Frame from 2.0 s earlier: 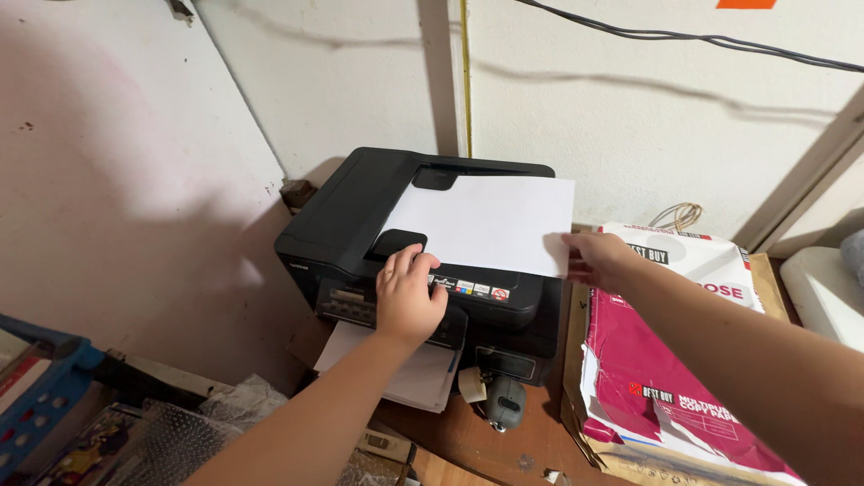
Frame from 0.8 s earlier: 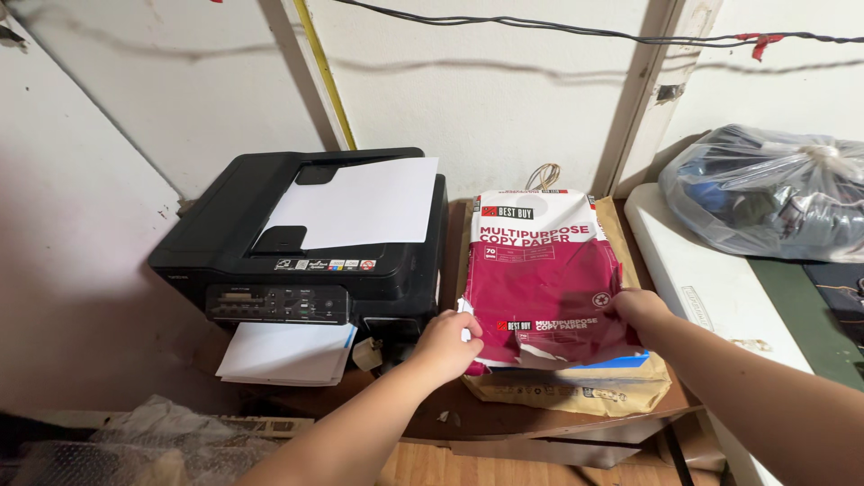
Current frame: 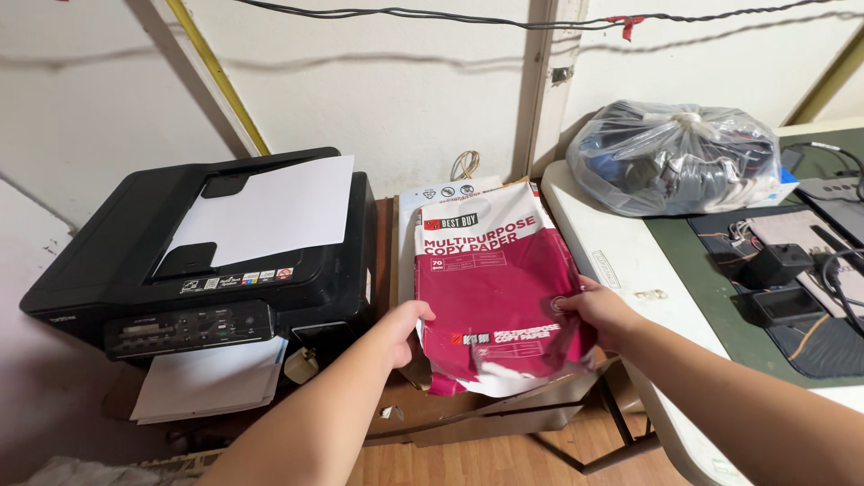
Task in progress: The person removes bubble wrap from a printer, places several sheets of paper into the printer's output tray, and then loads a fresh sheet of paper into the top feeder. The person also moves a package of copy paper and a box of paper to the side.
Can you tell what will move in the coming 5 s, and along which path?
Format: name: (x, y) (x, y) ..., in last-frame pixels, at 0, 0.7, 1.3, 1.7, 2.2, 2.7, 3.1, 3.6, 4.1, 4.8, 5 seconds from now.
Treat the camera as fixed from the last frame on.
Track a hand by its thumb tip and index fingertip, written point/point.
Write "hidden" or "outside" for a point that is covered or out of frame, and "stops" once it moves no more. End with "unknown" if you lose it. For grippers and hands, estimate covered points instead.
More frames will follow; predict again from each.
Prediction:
magenta and white copy paper package: (494, 286) (681, 327) (673, 316) stops
clear Winway plastic packet: hidden (462, 262) (462, 262) (458, 262) (484, 264) (653, 305) (662, 303) (662, 303) hidden hidden hidden
frosted white plastic sleeve: (439, 194) (439, 194) (439, 194) (439, 194) (439, 194) (451, 253) (436, 250) (480, 281) (705, 312) (679, 293) (679, 293)
blue Deco 01 V3 drawing tablet box: (521, 262) (521, 262) (521, 262) (521, 262) (521, 262) (521, 262) (521, 262) (521, 262) (472, 263) stops
left hand: (437, 311)/(439, 312) (604, 352)/(606, 327) (544, 305)/(539, 298) (427, 319)/(408, 296) (406, 313)/(391, 302) (412, 304)/(416, 304) (417, 287)/(420, 287) (444, 317)/(450, 321) (444, 313)/(423, 308) (436, 317)/(431, 318) (432, 312)/(431, 317)
right hand: (559, 302)/(552, 282) (760, 358)/(748, 334) (657, 305)/(662, 285) (504, 299)/(509, 297) (529, 295)/(526, 291) (696, 311)/(713, 291) (526, 296)/(524, 318) (584, 286)/(571, 270) (854, 418)/(848, 391) (541, 306)/(558, 292) (526, 301)/(538, 304)

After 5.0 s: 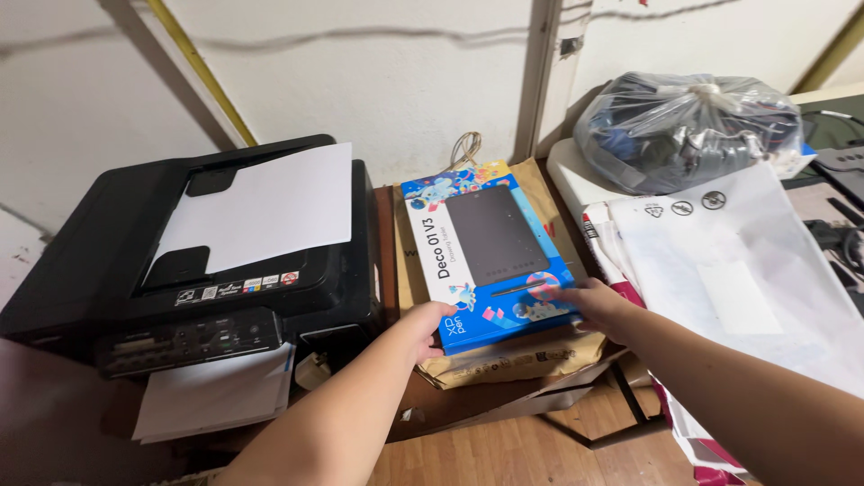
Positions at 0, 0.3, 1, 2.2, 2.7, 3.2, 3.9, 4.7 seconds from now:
blue Deco 01 V3 drawing tablet box: (489, 254) (488, 252) (496, 212) (515, 230) (671, 301) (812, 364) (766, 339) (766, 339)
brown H&M paper bag: (510, 362) (510, 362) (510, 362) (510, 362) (510, 362) (510, 362) (488, 278) (459, 200)
left hand: (454, 309)/(450, 312) (444, 298)/(453, 307) (442, 298)/(440, 301) (452, 286)/(450, 291) (569, 303)/(571, 305) (667, 352)/(665, 343) (433, 326)/(407, 336) (387, 198)/(380, 198)
right hand: (552, 293)/(562, 294) (552, 277)/(544, 291) (541, 250)/(586, 226) (576, 242)/(605, 220) (827, 362)/(798, 354) outside (584, 364)/(598, 346) (576, 180)/(576, 175)

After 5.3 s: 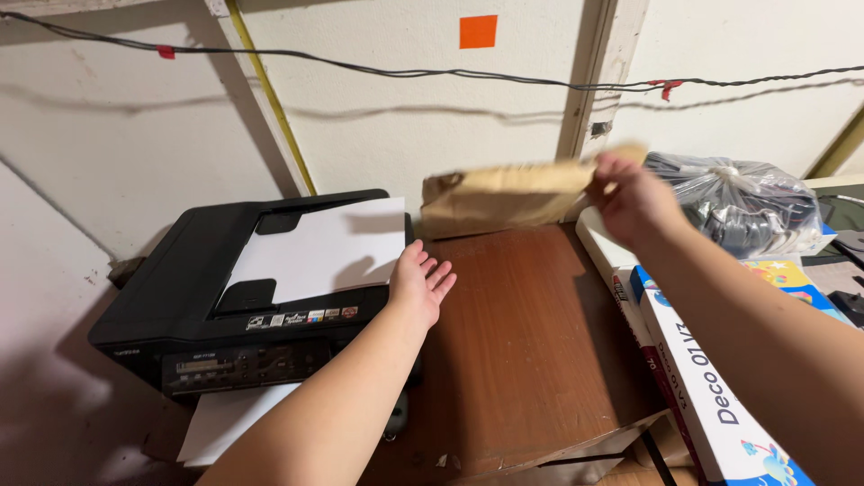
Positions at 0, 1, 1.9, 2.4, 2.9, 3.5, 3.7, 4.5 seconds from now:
brown H&M paper bag: (520, 196) (539, 285) (789, 363) (782, 355) (677, 313) stops
left hand: (416, 246)/(423, 254) (450, 297)/(457, 265) (597, 348)/(586, 329) (493, 371)/(487, 363) (482, 397)/(472, 374) (474, 365)/(482, 352) (468, 339)/(473, 330) (472, 299)/(482, 299)
right hand: (604, 172)/(601, 162) (641, 309)/(623, 318) outside outside (713, 342)/(746, 323) outside/(473, 431) (515, 387)/(523, 351) (485, 373)/(471, 338)

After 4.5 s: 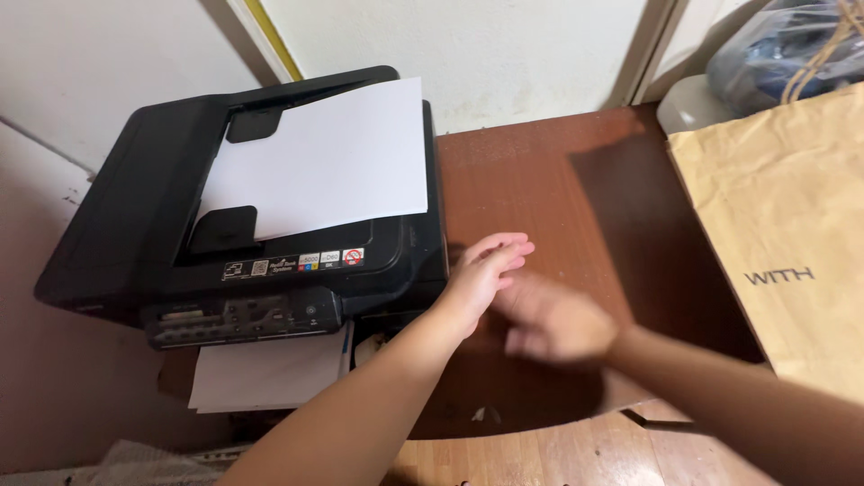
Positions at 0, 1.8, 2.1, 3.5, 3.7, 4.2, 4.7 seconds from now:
brown H&M paper bag: (790, 236) hidden hidden outside outside outside (603, 304)
left hand: (512, 245)/(523, 240) (612, 322)/(612, 316) (690, 331)/(687, 323) (665, 277)/(614, 232) (578, 229)/(553, 247) (564, 344)/(566, 324) (489, 315)/(455, 254)

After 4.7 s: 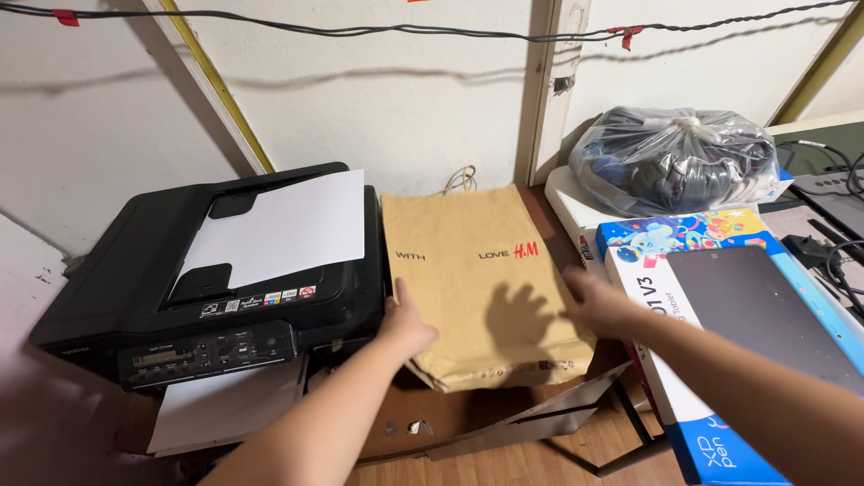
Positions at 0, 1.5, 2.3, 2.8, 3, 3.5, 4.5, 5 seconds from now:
blue Deco 01 V3 drawing tablet box: (736, 331) (736, 342) (743, 295) (592, 239) (554, 233) (501, 256) (527, 255) (519, 253)
brown H&M paper bag: (479, 286) (514, 293) (514, 293) (514, 293) (514, 293) (478, 339) (504, 315) (504, 315)
left hand: (424, 330)/(397, 286) (652, 414)/(639, 396) (637, 283)/(654, 298) (493, 255)/(518, 273) (463, 323)/(455, 319) (414, 378)/(431, 363) (413, 381)/(440, 357) (413, 382)/(441, 358)
right hand: (559, 315)/(563, 273) (829, 386)/(840, 416) outside/(861, 347) (706, 276)/(681, 285) (641, 278)/(624, 283) (578, 282)/(569, 284) (615, 189)/(616, 191) (604, 238)/(621, 248)

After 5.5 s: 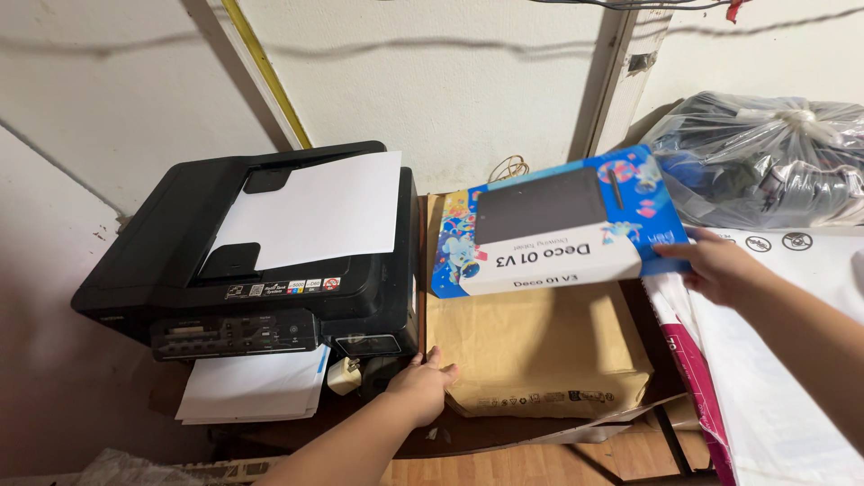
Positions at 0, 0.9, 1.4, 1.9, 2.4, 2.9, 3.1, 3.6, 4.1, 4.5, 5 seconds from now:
frosted white plastic sleeve: (783, 358) (783, 358) (783, 358) (783, 358) (783, 358) (783, 358) (783, 358) outside (860, 410) (858, 415) (846, 413)
blue Deco 01 V3 drawing tablet box: (556, 227) (530, 227) (535, 232) (535, 232) (531, 234) stops
left hand: (426, 391)/(457, 370) (429, 393)/(463, 366) (427, 395)/(462, 367) (423, 397)/(459, 367) (424, 399)/(461, 368) (430, 392)/(456, 371) (461, 377)/(461, 363) (564, 400)/(560, 388) (595, 411)/(587, 403) (605, 411)/(597, 407) (596, 410)/(588, 406)
right hand: (655, 251)/(659, 239) (613, 259)/(645, 241) (665, 303)/(691, 258) (653, 283)/(667, 246) (585, 280)/(593, 272) (657, 281)/(665, 273) (823, 325)/(852, 309) outside outside outside (855, 403)/(863, 412)

